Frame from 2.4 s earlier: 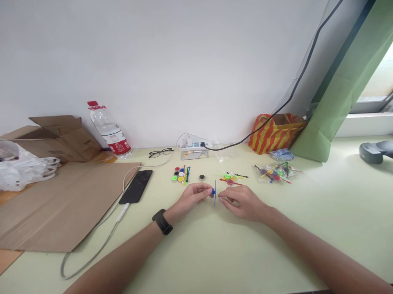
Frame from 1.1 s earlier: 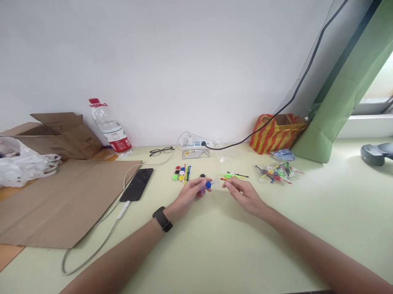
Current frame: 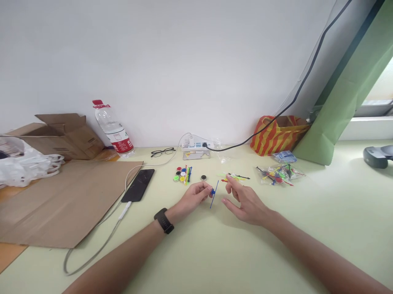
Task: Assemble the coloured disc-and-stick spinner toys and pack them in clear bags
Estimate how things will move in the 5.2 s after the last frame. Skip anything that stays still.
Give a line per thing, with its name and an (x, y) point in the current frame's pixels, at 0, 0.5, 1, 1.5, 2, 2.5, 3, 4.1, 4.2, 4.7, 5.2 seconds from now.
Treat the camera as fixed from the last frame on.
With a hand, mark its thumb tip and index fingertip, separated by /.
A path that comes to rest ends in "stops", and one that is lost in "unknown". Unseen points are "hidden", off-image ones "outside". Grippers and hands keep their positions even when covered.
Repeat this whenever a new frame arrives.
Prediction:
blue disc-and-stick spinner: (213, 193) (213, 191) (213, 191) (215, 196) (223, 191) stops
black disc: (203, 177) (203, 177) (203, 177) (203, 177) (207, 185) (211, 194) (210, 193) (209, 192) (210, 192) (209, 191) (214, 195)
black stick: (243, 177) (243, 177) (243, 177) (243, 177) (243, 178) (243, 178) (240, 185) (239, 182) (239, 182) (237, 170) (215, 189)
left hand: (214, 186)/(212, 195) (214, 186)/(212, 194) (213, 186)/(214, 193) (215, 192)/(216, 192) (211, 197)/(212, 180) (212, 198)/(214, 193) (215, 197)/(214, 193) (215, 195)/(214, 191) (215, 195)/(214, 191) (215, 194)/(214, 191) (220, 201)/(220, 195)
right hand: (226, 201)/(222, 183) (226, 196)/(237, 204) (221, 195)/(228, 201) (221, 195)/(219, 195) (239, 177)/(237, 180) (245, 179)/(241, 179) (240, 181)/(239, 185) (242, 185)/(245, 187) (243, 184)/(245, 187) (239, 175)/(240, 178) (222, 194)/(220, 193)

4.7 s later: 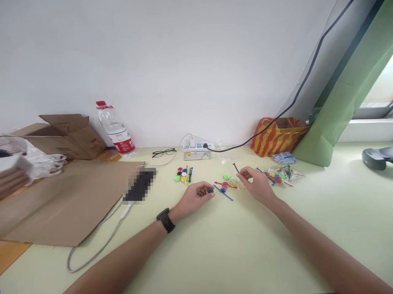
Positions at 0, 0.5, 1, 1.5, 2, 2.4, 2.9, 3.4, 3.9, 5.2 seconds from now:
black stick: (238, 171) (216, 188) (214, 196) (213, 193) (215, 192) (216, 191) (214, 190) (213, 188) (211, 186) hidden
left hand: (215, 194)/(215, 191) (221, 201)/(221, 195) (222, 202)/(225, 197) (220, 197)/(222, 193) (213, 188)/(218, 191) (214, 191)/(217, 187) (212, 187)/(214, 185) (207, 181)/(207, 187) stops
right hand: (239, 176)/(240, 178) (223, 193)/(221, 192) (219, 198)/(220, 196) (222, 194)/(222, 195) (224, 191)/(222, 193) (229, 185)/(223, 176) (233, 192)/(247, 211) (229, 188)/(234, 204) (227, 189)/(223, 197) (236, 178)/(243, 207)

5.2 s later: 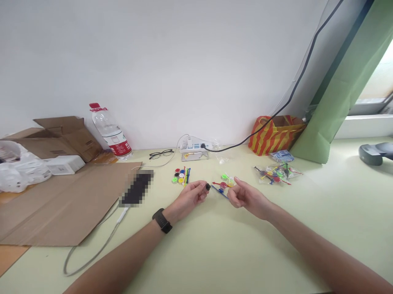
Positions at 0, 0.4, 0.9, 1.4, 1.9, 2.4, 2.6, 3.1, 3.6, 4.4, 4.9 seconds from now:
right hand: (234, 178)/(241, 207) (229, 183)/(218, 198) (228, 182)/(214, 192) (227, 189)/(217, 180) (226, 192)/(220, 186) (220, 205)/(212, 186) (223, 194)/(219, 179) (226, 189)/(229, 202) (225, 189)/(216, 195) (226, 185)/(225, 170) (229, 182)/(227, 196)

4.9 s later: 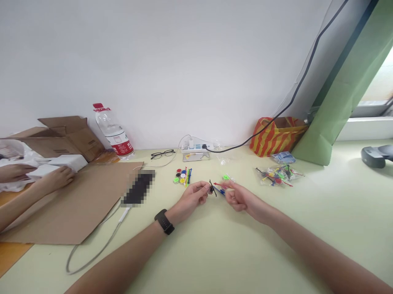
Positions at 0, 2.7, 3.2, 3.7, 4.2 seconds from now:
blue disc-and-stick spinner: (222, 192) (222, 192) (218, 196) (208, 212) (208, 212)
red disc-and-stick spinner: (224, 185) (224, 185) (218, 191) (210, 196) (210, 196)
yellow disc-and-stick spinner: (233, 185) (233, 185) (222, 194) (214, 205) (214, 205)
left hand: (210, 186)/(211, 191) (210, 185)/(210, 183) (218, 198)/(216, 180) (218, 204)/(216, 185) (221, 208)/(216, 200)
right hand: (231, 182)/(229, 196) (249, 172)/(239, 170) (216, 201)/(211, 183) (220, 182)/(218, 176) (217, 172)/(220, 168)

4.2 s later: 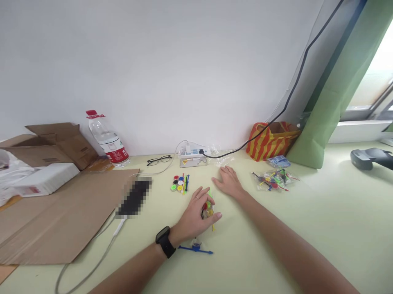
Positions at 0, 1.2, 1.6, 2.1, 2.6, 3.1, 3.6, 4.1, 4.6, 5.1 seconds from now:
clear plastic bag: (222, 163) (217, 158) (219, 173) (217, 188) (220, 193) (215, 190) (214, 185) (215, 159) (208, 183) (224, 186)
left hand: (219, 216)/(214, 208) (195, 150)/(192, 156) (215, 172)/(213, 167) (211, 181)/(206, 183) (215, 186)/(208, 192) (213, 169)/(209, 174) (208, 173)/(207, 174) (186, 180)/(193, 173) (208, 161)/(213, 161) (216, 167)/(215, 160)
right hand: (214, 178)/(217, 173) (228, 147)/(227, 143) (222, 160)/(217, 154) (211, 169)/(215, 172) (210, 171)/(214, 175) (213, 172)/(218, 175) (215, 170)/(218, 171) (227, 159)/(226, 158) (219, 165)/(217, 166) (219, 157)/(208, 144)

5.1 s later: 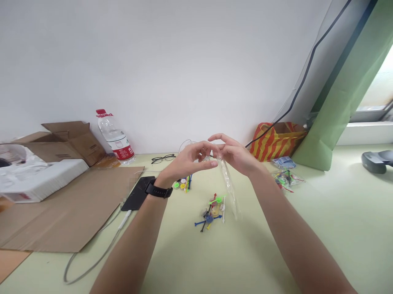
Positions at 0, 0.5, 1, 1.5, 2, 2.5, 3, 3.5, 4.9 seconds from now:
clear plastic bag: (227, 183) (226, 177) (227, 170) (217, 160) (201, 168) (215, 159) (210, 188) (213, 145) (216, 171)
left hand: (219, 163)/(219, 157) (220, 161)/(220, 153) (216, 157)/(209, 160) (216, 151)/(214, 153) (218, 214)/(229, 187) (213, 170)/(218, 174) (205, 173)/(208, 174) (185, 129)/(193, 130) (199, 149)/(208, 144)
right hand: (222, 155)/(211, 141) (219, 158)/(208, 144) (218, 145)/(209, 146) (225, 174)/(202, 152) (227, 204)/(198, 165) (237, 186)/(208, 161) (220, 168)/(219, 163) (225, 137)/(231, 141) (207, 176)/(195, 173)

